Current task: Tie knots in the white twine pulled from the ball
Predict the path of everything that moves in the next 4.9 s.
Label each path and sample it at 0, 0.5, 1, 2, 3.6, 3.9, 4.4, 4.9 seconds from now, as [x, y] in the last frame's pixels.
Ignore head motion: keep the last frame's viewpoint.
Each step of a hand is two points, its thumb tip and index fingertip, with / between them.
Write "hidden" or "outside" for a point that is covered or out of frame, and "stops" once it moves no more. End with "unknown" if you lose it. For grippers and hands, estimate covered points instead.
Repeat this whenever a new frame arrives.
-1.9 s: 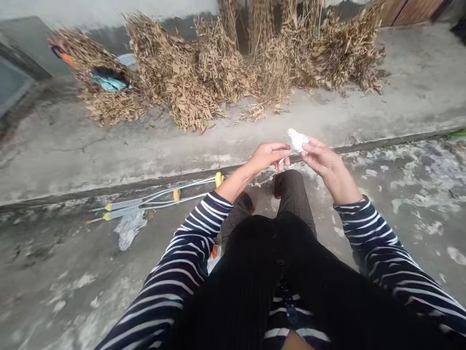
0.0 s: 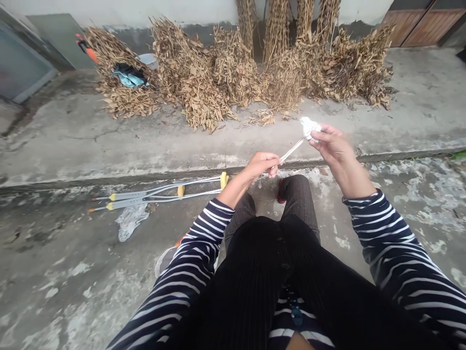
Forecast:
white twine bundle: [310, 128] [286, 145] [281, 165] [270, 179] hidden [320, 137] [297, 158] [289, 172]
left hand: [283, 161]/[281, 165] [281, 168]/[285, 171] [275, 159]/[275, 164] [266, 157]/[270, 152] unknown
right hand: [307, 133]/[313, 126] [283, 150]/[283, 143] [280, 171]/[276, 156] [270, 184]/[270, 175] unknown

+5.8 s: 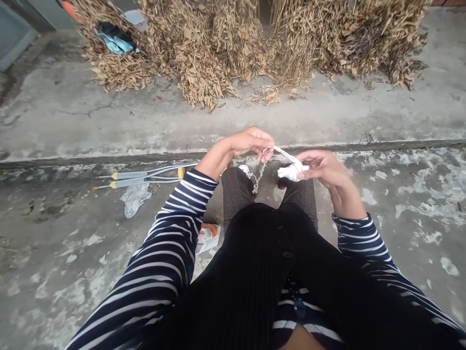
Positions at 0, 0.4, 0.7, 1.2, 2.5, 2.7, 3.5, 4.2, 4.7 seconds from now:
white twine bundle: [292, 171] [294, 169] [293, 171] [293, 170] [290, 164] [297, 161] [304, 150] [312, 150] [308, 148]
left hand: [279, 147]/[270, 154] [293, 160]/[296, 158] [287, 166]/[285, 167] [274, 158]/[272, 163] [288, 147]/[286, 148] [293, 164]/[292, 165] [298, 165]/[301, 159] [286, 167]/[278, 173] [285, 160]/[293, 157]
right hand: [296, 179]/[296, 162] [296, 177]/[295, 162] [296, 178]/[294, 163] [295, 178]/[294, 163] [288, 175]/[293, 155] [291, 170]/[295, 157] [306, 154]/[307, 146] [312, 152]/[316, 148] [309, 147]/[310, 144]

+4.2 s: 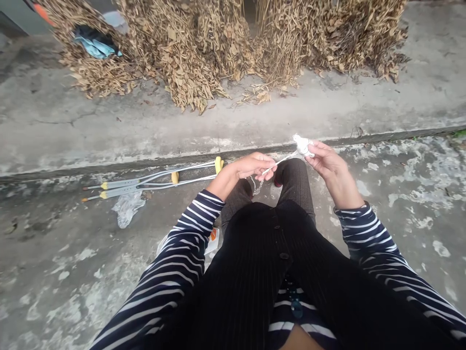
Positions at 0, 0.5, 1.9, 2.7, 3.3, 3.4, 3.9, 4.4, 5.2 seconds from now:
white twine bundle: [304, 146] [299, 143] [293, 140] [291, 145] [289, 150] [289, 150] [300, 149] [301, 144] [294, 149]
left hand: [279, 164]/[271, 171] [278, 157]/[286, 154] [286, 147]/[285, 151] [284, 147]/[283, 158] [281, 156]/[286, 154] [282, 155]/[287, 154] [281, 154]/[282, 155] [299, 145]/[299, 135] [286, 157]/[290, 158]
right hand: [304, 147]/[307, 143] [300, 143]/[301, 140] [293, 138]/[292, 135] [291, 144]/[291, 140] [290, 153]/[291, 142] [290, 153]/[292, 142] [303, 153]/[305, 140] [302, 146]/[302, 137] [295, 150]/[296, 143]

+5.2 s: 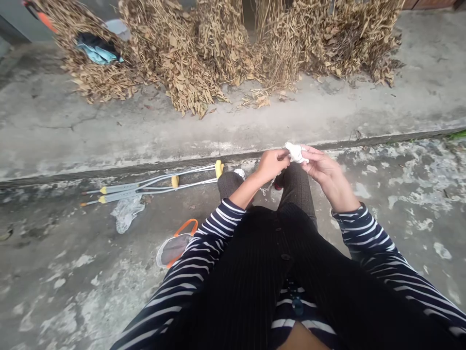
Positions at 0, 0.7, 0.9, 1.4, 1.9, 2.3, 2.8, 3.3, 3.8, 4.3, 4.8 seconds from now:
white twine bundle: [296, 153] [293, 153] [294, 151] [286, 157] [289, 159] [295, 157] [313, 136] [303, 130] [284, 156] [278, 167] [274, 174]
left hand: [287, 161]/[291, 162] [293, 158]/[290, 164] [293, 155]/[291, 161] [282, 167]/[286, 170] [281, 165]/[285, 166] [286, 153]/[290, 155] [286, 159]/[287, 162] [280, 169]/[282, 173] [273, 152]/[278, 154] [273, 151]/[271, 156] [273, 163]/[275, 160]
right hand: [296, 154]/[297, 147] [294, 151]/[295, 148] [296, 150]/[295, 145] [289, 161]/[286, 153] [287, 167]/[289, 156] [295, 163]/[295, 154] [311, 142]/[312, 133] [300, 137]/[304, 131] [284, 157]/[278, 153] [280, 171]/[272, 166] [278, 181]/[275, 171]

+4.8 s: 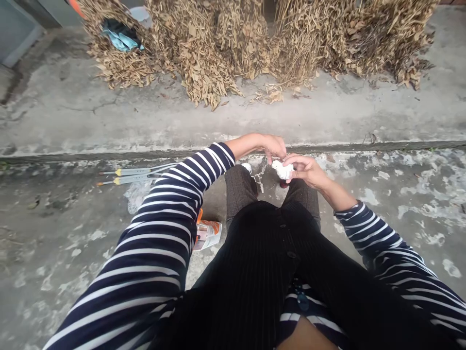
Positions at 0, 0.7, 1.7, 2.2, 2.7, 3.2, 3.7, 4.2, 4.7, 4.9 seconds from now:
white twine bundle: [283, 170] [301, 152] [304, 153] [309, 143] [308, 146] [302, 150] [299, 153] [296, 154] [304, 138] [312, 128]
left hand: [282, 160]/[285, 157] [294, 157]/[292, 157] [296, 158]/[297, 158] [293, 157]/[295, 159] [293, 150]/[291, 155] [296, 148]/[294, 152] [289, 150]/[293, 150] [285, 156]/[286, 161] [297, 140]/[299, 138] [297, 142]/[299, 141]
right hand: [287, 178]/[284, 167] [305, 157]/[303, 146] [307, 157]/[302, 146] [311, 148]/[305, 136] [310, 152]/[301, 143] [304, 154]/[300, 145] [300, 158]/[297, 146] [294, 158]/[297, 149] [303, 142]/[304, 132] [309, 132]/[312, 122]

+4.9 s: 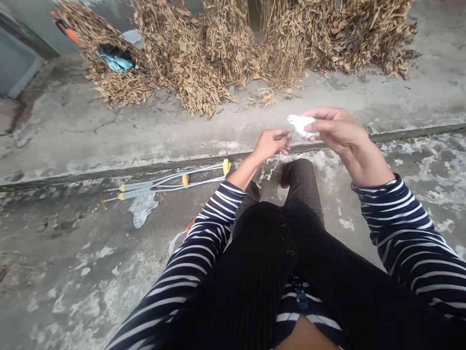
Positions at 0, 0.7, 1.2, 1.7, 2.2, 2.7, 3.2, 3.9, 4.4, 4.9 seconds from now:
white twine bundle: [302, 125] [301, 112] [305, 104] [310, 103] [305, 107] [298, 117] [282, 138] [300, 134] [318, 132] [350, 129]
left hand: [291, 140]/[292, 139] [290, 137]/[289, 140] [295, 130]/[289, 133] [285, 138]/[287, 130] [300, 146]/[297, 147] [290, 141]/[289, 148] [281, 138]/[281, 145] [282, 162]/[276, 167] [218, 135]/[218, 136] [280, 113]/[283, 108]
right hand: [300, 129]/[302, 119] [298, 117]/[299, 107] [302, 110]/[305, 96] [306, 109]/[309, 99] [299, 113]/[302, 104] [292, 125]/[295, 114] [287, 137]/[276, 137] [298, 138]/[292, 133] [352, 123]/[350, 128] [343, 135]/[338, 129]

